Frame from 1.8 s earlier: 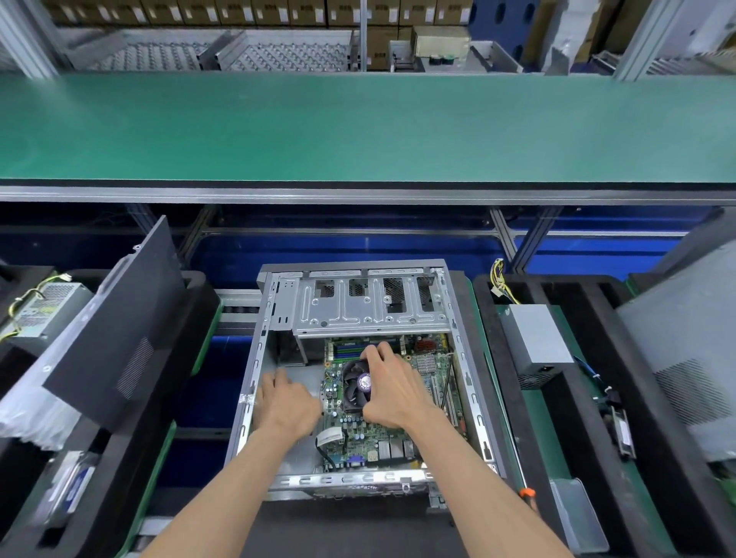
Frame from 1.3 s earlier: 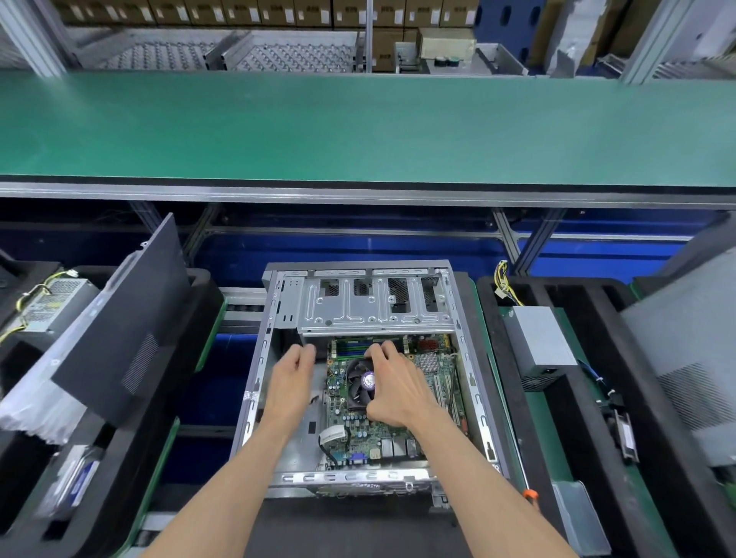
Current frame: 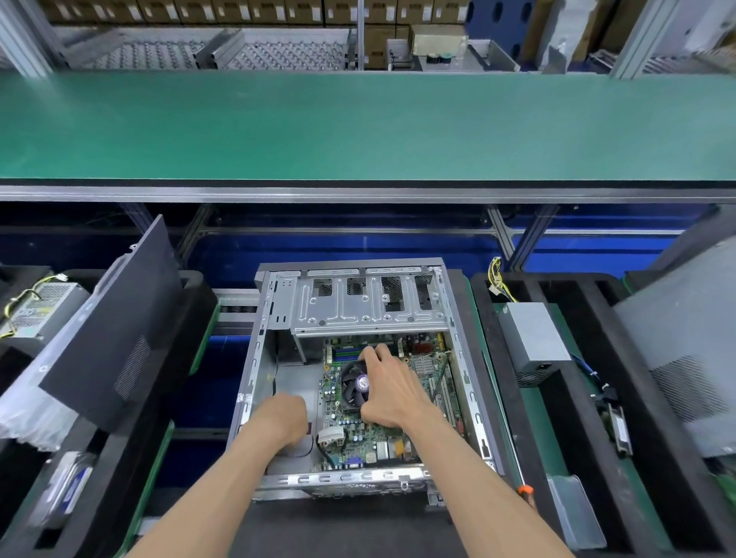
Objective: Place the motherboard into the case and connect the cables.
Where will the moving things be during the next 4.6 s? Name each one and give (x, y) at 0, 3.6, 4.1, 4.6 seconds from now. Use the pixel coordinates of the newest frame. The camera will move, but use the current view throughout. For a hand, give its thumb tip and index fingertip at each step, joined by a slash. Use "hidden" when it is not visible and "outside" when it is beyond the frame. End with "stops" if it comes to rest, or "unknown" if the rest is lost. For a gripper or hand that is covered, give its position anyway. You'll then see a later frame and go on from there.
right hand: (374, 405)/(366, 361) (370, 424)/(365, 384) (371, 423)/(366, 381) (368, 426)/(360, 375)

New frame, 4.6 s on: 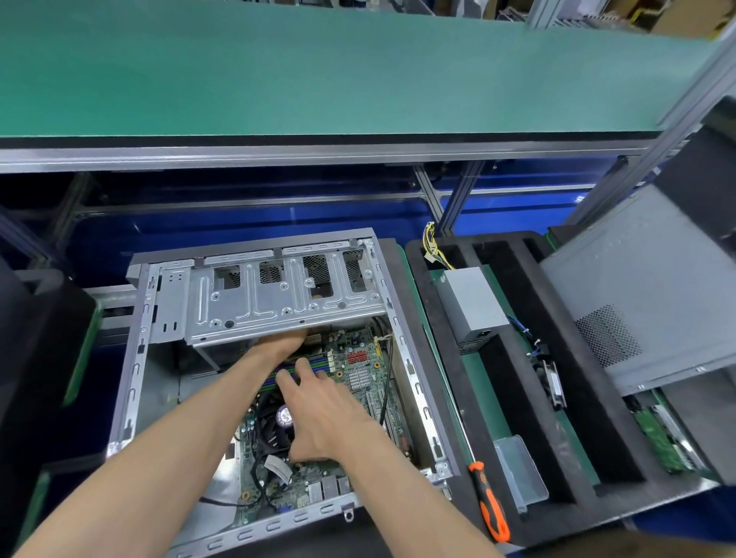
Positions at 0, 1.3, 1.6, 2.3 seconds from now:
black cable bundle: (386, 368) (374, 331) (362, 327) (360, 327)
left hand: (289, 315)/(289, 321) (270, 307)/(260, 316) (272, 324)/(279, 327) (333, 346)/(325, 344)
right hand: (303, 441)/(287, 381) (304, 439)/(291, 388) (304, 437)/(289, 383) (308, 433)/(302, 400)

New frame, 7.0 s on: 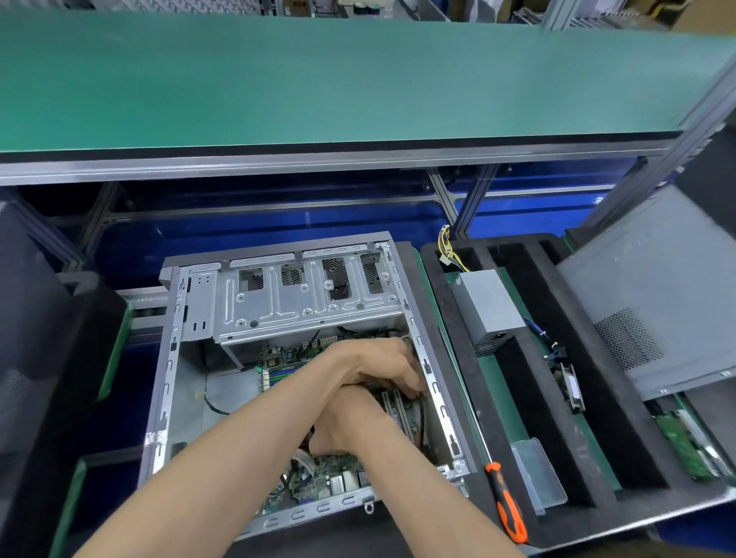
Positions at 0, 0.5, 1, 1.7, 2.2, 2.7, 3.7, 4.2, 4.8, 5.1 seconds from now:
green motherboard with fan: hidden hidden (333, 414) (341, 414) (339, 415) (344, 428) stops
black cable bundle: (397, 362) (408, 373) (355, 373) stops
left hand: (421, 391)/(425, 393) (409, 377)/(418, 369) (313, 344)/(310, 345) (281, 351)/(275, 368) (272, 325)/(268, 321) (282, 337)/(280, 333) stops

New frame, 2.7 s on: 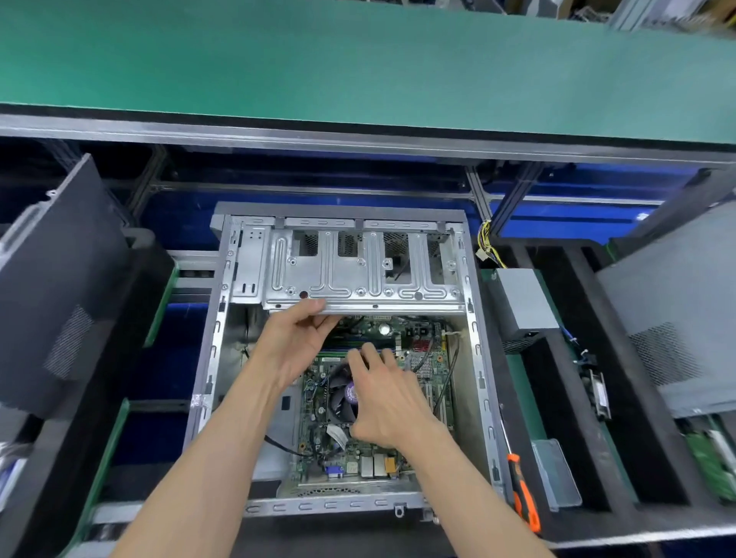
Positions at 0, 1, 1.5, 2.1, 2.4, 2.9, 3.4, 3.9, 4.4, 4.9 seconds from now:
left hand: (328, 303)/(329, 298) (326, 306)/(322, 302) (326, 307)/(322, 302) (325, 306)/(321, 301) (325, 305)/(324, 300) (326, 302)/(323, 298) (327, 297)/(323, 290) (345, 308)/(338, 303) (342, 332)/(334, 334) (359, 325)/(341, 344)
right hand: (366, 417)/(355, 362) (368, 423)/(355, 368) (374, 420)/(357, 368) (378, 422)/(357, 370) (374, 422)/(356, 372) (373, 416)/(353, 370) (365, 418)/(343, 354) (361, 423)/(343, 352) (391, 349)/(398, 338) (405, 372)/(412, 368)

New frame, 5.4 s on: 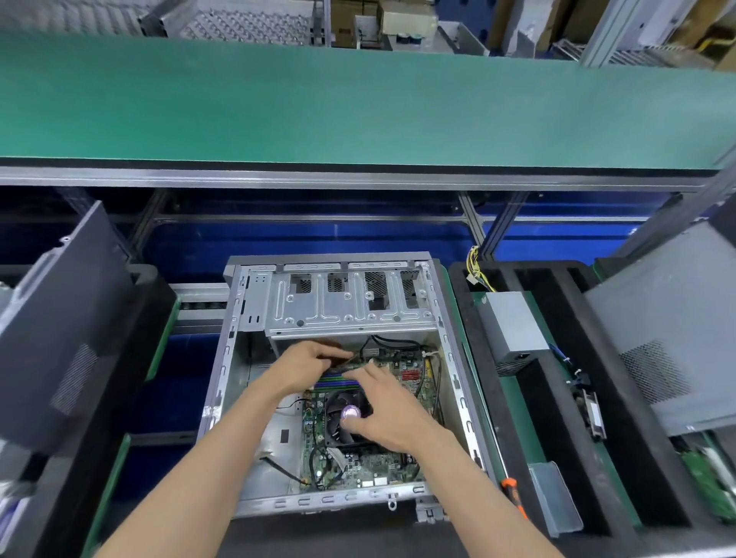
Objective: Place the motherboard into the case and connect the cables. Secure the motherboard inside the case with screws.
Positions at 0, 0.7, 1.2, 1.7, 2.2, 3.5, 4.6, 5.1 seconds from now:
thin black wire: (287, 405) (271, 398) (270, 398) (268, 404) (289, 371) (267, 398) stops
left hand: (322, 359)/(348, 355) (295, 383)/(294, 383) (296, 382)/(298, 383) (294, 384)/(281, 388) (297, 341)/(280, 358) (335, 375)/(340, 382) (373, 377)/(379, 363) (449, 346)/(453, 345)
right hand: (341, 418)/(344, 373) (345, 453)/(343, 390) (345, 453)/(342, 392) (344, 465)/(324, 370) (337, 448)/(325, 382) (402, 390)/(391, 380) (389, 389)/(377, 374) (477, 361)/(468, 343)

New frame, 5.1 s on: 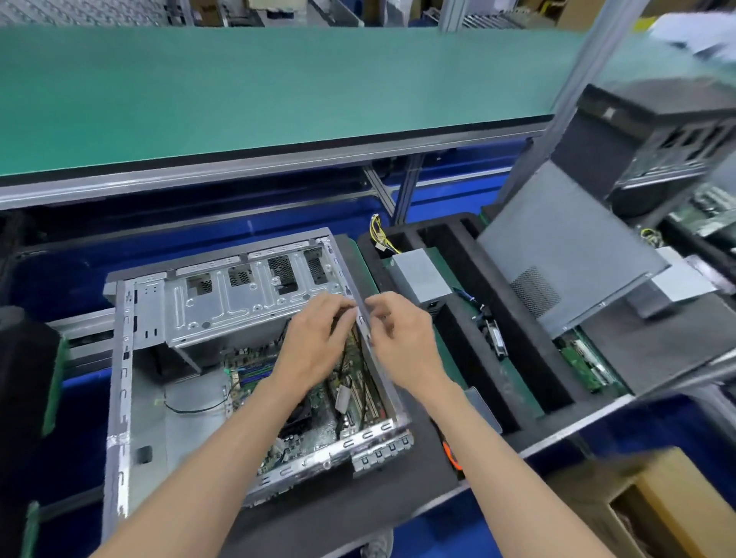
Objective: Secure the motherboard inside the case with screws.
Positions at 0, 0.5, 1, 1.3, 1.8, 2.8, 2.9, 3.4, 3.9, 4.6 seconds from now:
clear plastic screw box: (483, 411) (470, 414) (470, 410) (471, 408) (472, 408) (469, 399) (468, 399) (461, 393) (430, 303) (288, 301)
left hand: (352, 309)/(357, 307) (417, 322)/(408, 329) (410, 324)/(406, 332) (411, 324)/(406, 332) (413, 325)/(409, 333) (412, 325)/(407, 333) (413, 325)/(407, 333) (413, 324)/(408, 333) (395, 274)/(404, 273) (263, 279)/(281, 277)
right hand: (379, 316)/(368, 302) (477, 410)/(469, 394) (481, 423)/(477, 426) (475, 418)/(474, 427) (481, 421)/(476, 429) (465, 409)/(459, 414) (464, 409)/(458, 413) (469, 400)/(469, 407) (456, 321)/(451, 314) (306, 279)/(289, 268)

